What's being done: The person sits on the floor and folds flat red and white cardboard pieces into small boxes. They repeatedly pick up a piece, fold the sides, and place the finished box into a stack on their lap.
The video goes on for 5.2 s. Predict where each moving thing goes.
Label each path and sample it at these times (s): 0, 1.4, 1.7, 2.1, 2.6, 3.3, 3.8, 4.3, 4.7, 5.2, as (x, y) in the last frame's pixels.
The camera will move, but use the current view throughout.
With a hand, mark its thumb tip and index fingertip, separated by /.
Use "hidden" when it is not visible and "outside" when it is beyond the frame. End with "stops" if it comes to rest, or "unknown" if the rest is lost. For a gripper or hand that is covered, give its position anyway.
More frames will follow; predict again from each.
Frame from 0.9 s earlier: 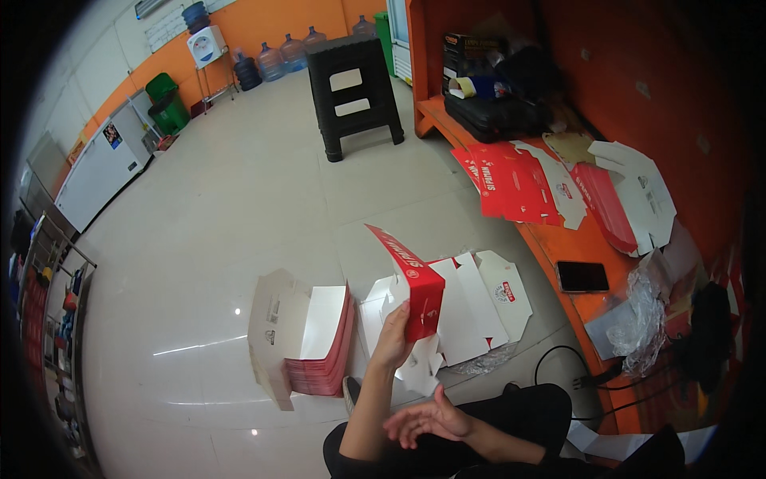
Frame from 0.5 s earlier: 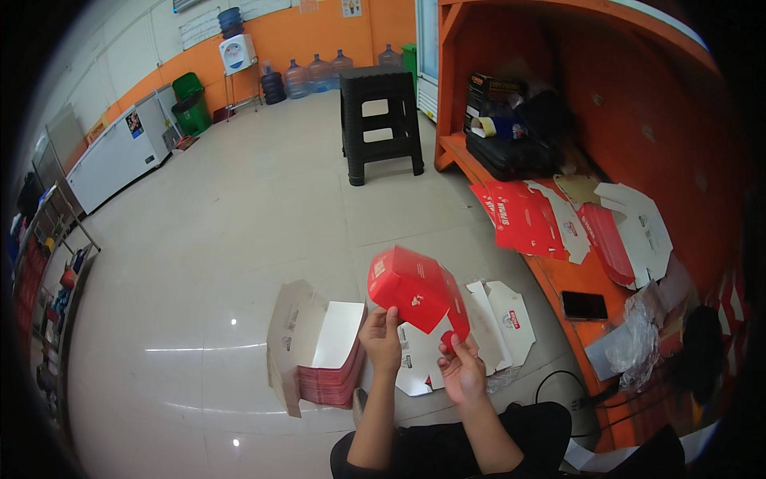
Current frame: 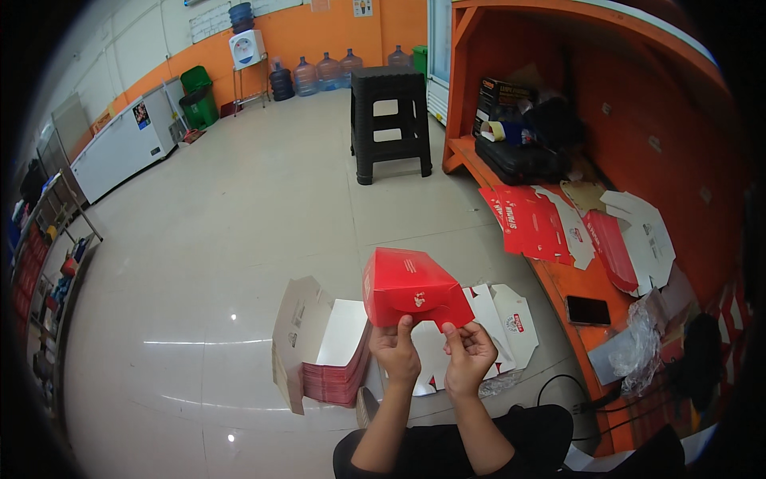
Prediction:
red and white cardboard box: (414, 289) (326, 335) stops
red and white cardboard box: (445, 342) (448, 334) (456, 336) (451, 338) (452, 332) (447, 327) (443, 327) (402, 296) (422, 281) (434, 265)
left hand: (405, 315)/(394, 300) (467, 382)/(464, 376) (466, 366)/(459, 366) (468, 367)/(467, 364) (460, 370)/(462, 368) (462, 367)/(462, 368) (458, 342)/(461, 345) (392, 308)/(402, 298) (414, 312)/(407, 301) (421, 325)/(429, 303)
right hand: (448, 326)/(455, 326) (408, 378)/(401, 346) (520, 376)/(514, 341) (512, 378)/(503, 357) (503, 350)/(503, 342) (480, 349)/(479, 346) (474, 355)/(474, 345) (472, 346)/(451, 345) (449, 319)/(459, 321) (403, 298)/(404, 291)

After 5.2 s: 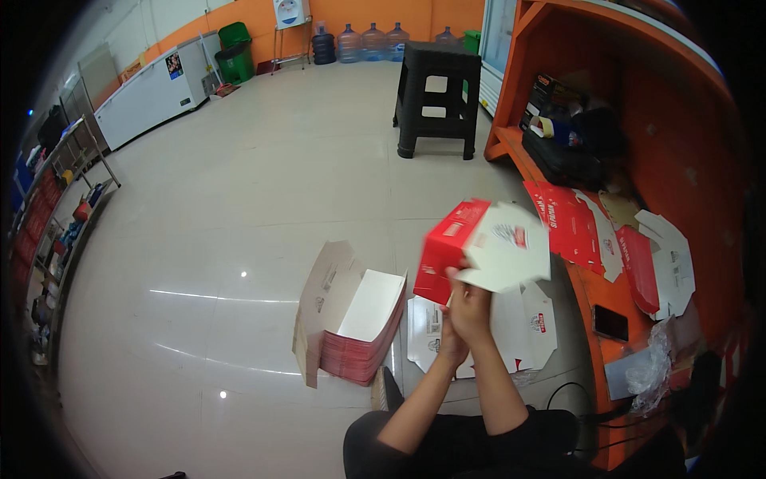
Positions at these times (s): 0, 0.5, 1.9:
red and white cardboard box: (474, 249) (354, 299) (342, 302)
left hand: (455, 309)/(463, 288) (478, 378)/(485, 362) (475, 376)/(476, 357)
right hand: (443, 279)/(444, 272) (339, 339)/(341, 328) (579, 306)/(604, 308)

